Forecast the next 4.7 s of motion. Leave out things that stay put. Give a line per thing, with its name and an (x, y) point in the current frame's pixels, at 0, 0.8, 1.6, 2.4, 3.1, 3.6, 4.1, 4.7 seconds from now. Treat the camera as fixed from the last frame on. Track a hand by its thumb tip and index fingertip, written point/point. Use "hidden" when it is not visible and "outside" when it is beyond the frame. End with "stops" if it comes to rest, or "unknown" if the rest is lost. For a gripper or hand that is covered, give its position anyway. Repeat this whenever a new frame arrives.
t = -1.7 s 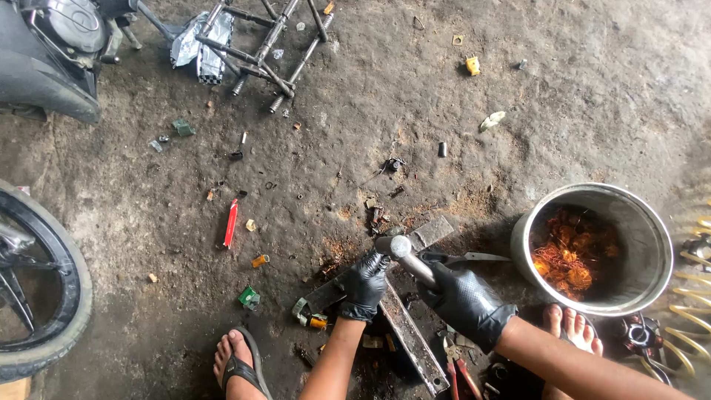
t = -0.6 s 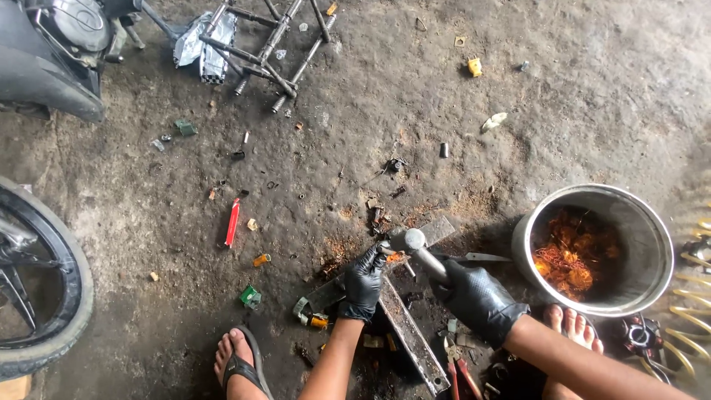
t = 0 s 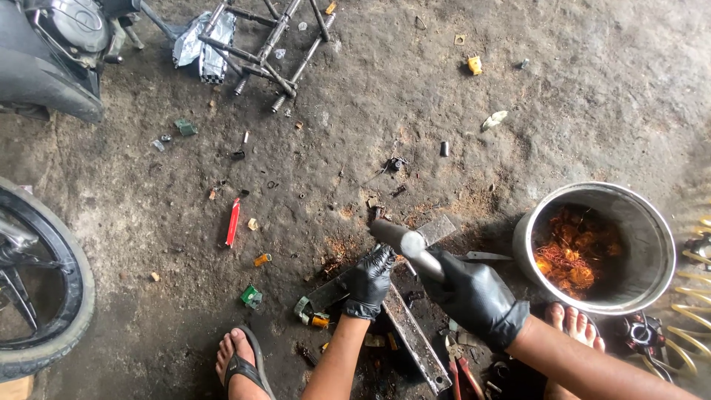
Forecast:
right hand: (431, 285)/(426, 259) (444, 289)/(444, 269) (427, 292)/(425, 275) (434, 283)/(433, 267) (430, 285)/(427, 273) (434, 283)/(434, 269) (430, 286)/(429, 270) (423, 287)/(417, 263)

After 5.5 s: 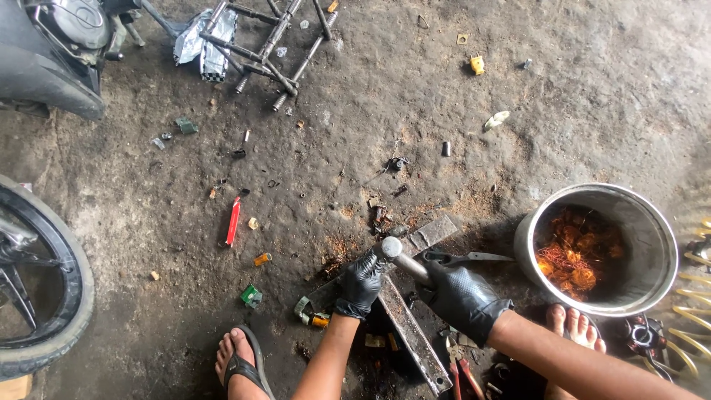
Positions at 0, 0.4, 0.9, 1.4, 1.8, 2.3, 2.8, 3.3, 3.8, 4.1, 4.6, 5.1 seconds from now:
metal hammer: (410, 264) (412, 265) (425, 268) (418, 258) (406, 263) (408, 256) (424, 258) (419, 260) (416, 262) (411, 265) (410, 261) (418, 261)
right hand: (421, 288)/(421, 278) (421, 286)/(423, 277) (429, 274)/(423, 279) (429, 279)/(424, 260) (418, 284)/(419, 274) (419, 274)/(422, 268) (430, 280)/(430, 266) (430, 282)/(427, 270) (427, 280)/(422, 267) (421, 286)/(422, 277) (424, 270)/(423, 284) (427, 282)/(425, 268)

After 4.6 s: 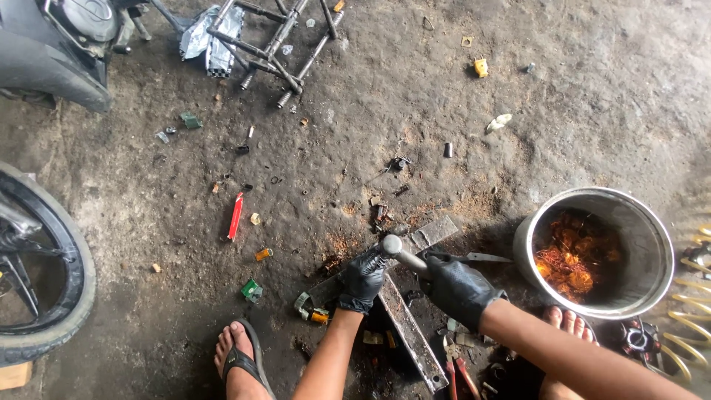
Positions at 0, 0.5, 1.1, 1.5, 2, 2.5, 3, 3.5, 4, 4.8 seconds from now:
metal hammer: (410, 260) (419, 259) (414, 259) (410, 266) (414, 270) (435, 258) (432, 260) (415, 254) (420, 252) (415, 260)
left hand: (383, 256)/(390, 248) (378, 248)/(379, 238) (383, 254)/(382, 246) (384, 257)/(391, 250) (376, 264)/(388, 250) (382, 248)/(383, 238) (387, 249)/(387, 239) (388, 249)/(391, 242) (380, 246)/(380, 235) (388, 253)/(391, 242)
right hand: (424, 269)/(423, 283) (427, 281)/(426, 267) (424, 281)/(423, 266) (422, 287)/(419, 278) (421, 290)/(416, 268) (447, 273)/(442, 272) (439, 283)/(442, 272) (422, 272)/(425, 262) (431, 277)/(428, 264) (427, 280)/(424, 281)

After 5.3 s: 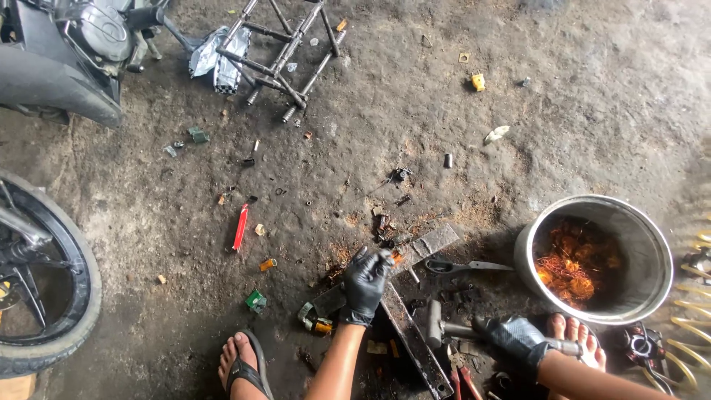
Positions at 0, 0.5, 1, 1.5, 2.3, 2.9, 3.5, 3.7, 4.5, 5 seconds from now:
metal hammer: (461, 331) (461, 335) (479, 333) stops
small copper wire coil: (396, 258) (390, 260) (438, 273) (462, 278) (465, 269) (460, 279) (453, 266) (454, 264) (451, 263) (458, 284)
left hand: (387, 259)/(386, 254) (391, 266)/(383, 253) (432, 282)/(437, 263) (445, 278)/(448, 271) (463, 270)/(462, 261) (464, 282)/(463, 269) (413, 256)/(417, 250) (396, 246)/(401, 243) (448, 273)/(446, 258) (450, 275)/(448, 268)
right hand: (477, 325)/(482, 340) (473, 337)/(468, 332) (451, 271)/(449, 262) (476, 269)/(465, 258) (474, 262)/(466, 254) (472, 269)/(460, 260) (477, 265)/(461, 250) (478, 260)/(465, 254) (473, 262)/(466, 253) (472, 276)/(463, 274)

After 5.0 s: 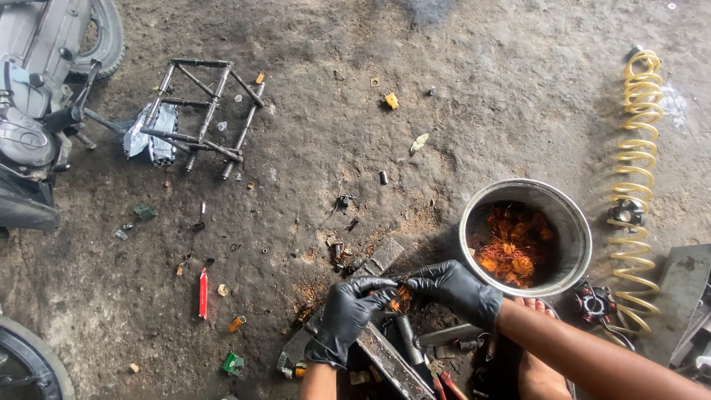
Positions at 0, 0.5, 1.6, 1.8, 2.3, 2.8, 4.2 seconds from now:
small copper wire coil: (400, 298) (398, 297) (394, 297) (395, 298) (396, 291) (399, 289) (392, 282)
left hand: (389, 291)/(387, 284) (392, 297)/(393, 292) (388, 299)/(387, 295) (384, 295)/(386, 290) (383, 297)/(386, 315) (388, 285)/(390, 302) (387, 282)/(389, 269)
right hand: (412, 286)/(405, 286) (404, 290)/(398, 282) (404, 286)/(399, 278) (406, 288)/(397, 277) (412, 283)/(405, 269) (408, 283)/(401, 272) (399, 287)/(393, 278)

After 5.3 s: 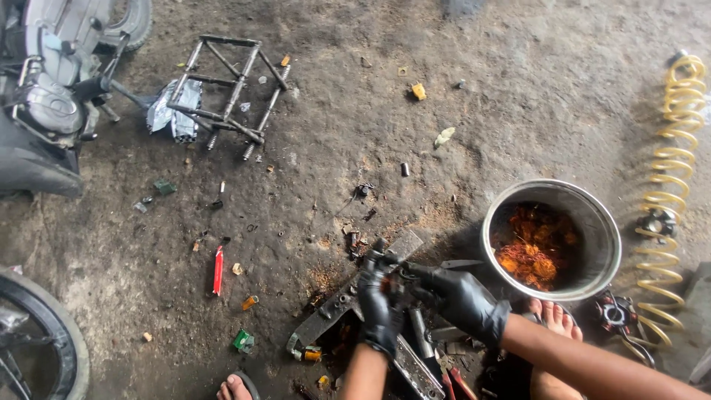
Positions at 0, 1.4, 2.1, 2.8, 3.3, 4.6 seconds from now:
small copper wire coil: (392, 286) (424, 276) (416, 281) (412, 276) (417, 269) hidden
left hand: (379, 263)/(382, 253) (401, 266)/(423, 263) (424, 283)/(421, 268) (410, 274)/(414, 269) (423, 276)/(426, 273) (427, 257)/(416, 236)
right hand: (422, 294)/(411, 270) (423, 293)/(418, 299) (423, 278)/(424, 291) (430, 294)/(418, 281) (436, 283)/(422, 270) (541, 242)/(527, 223)

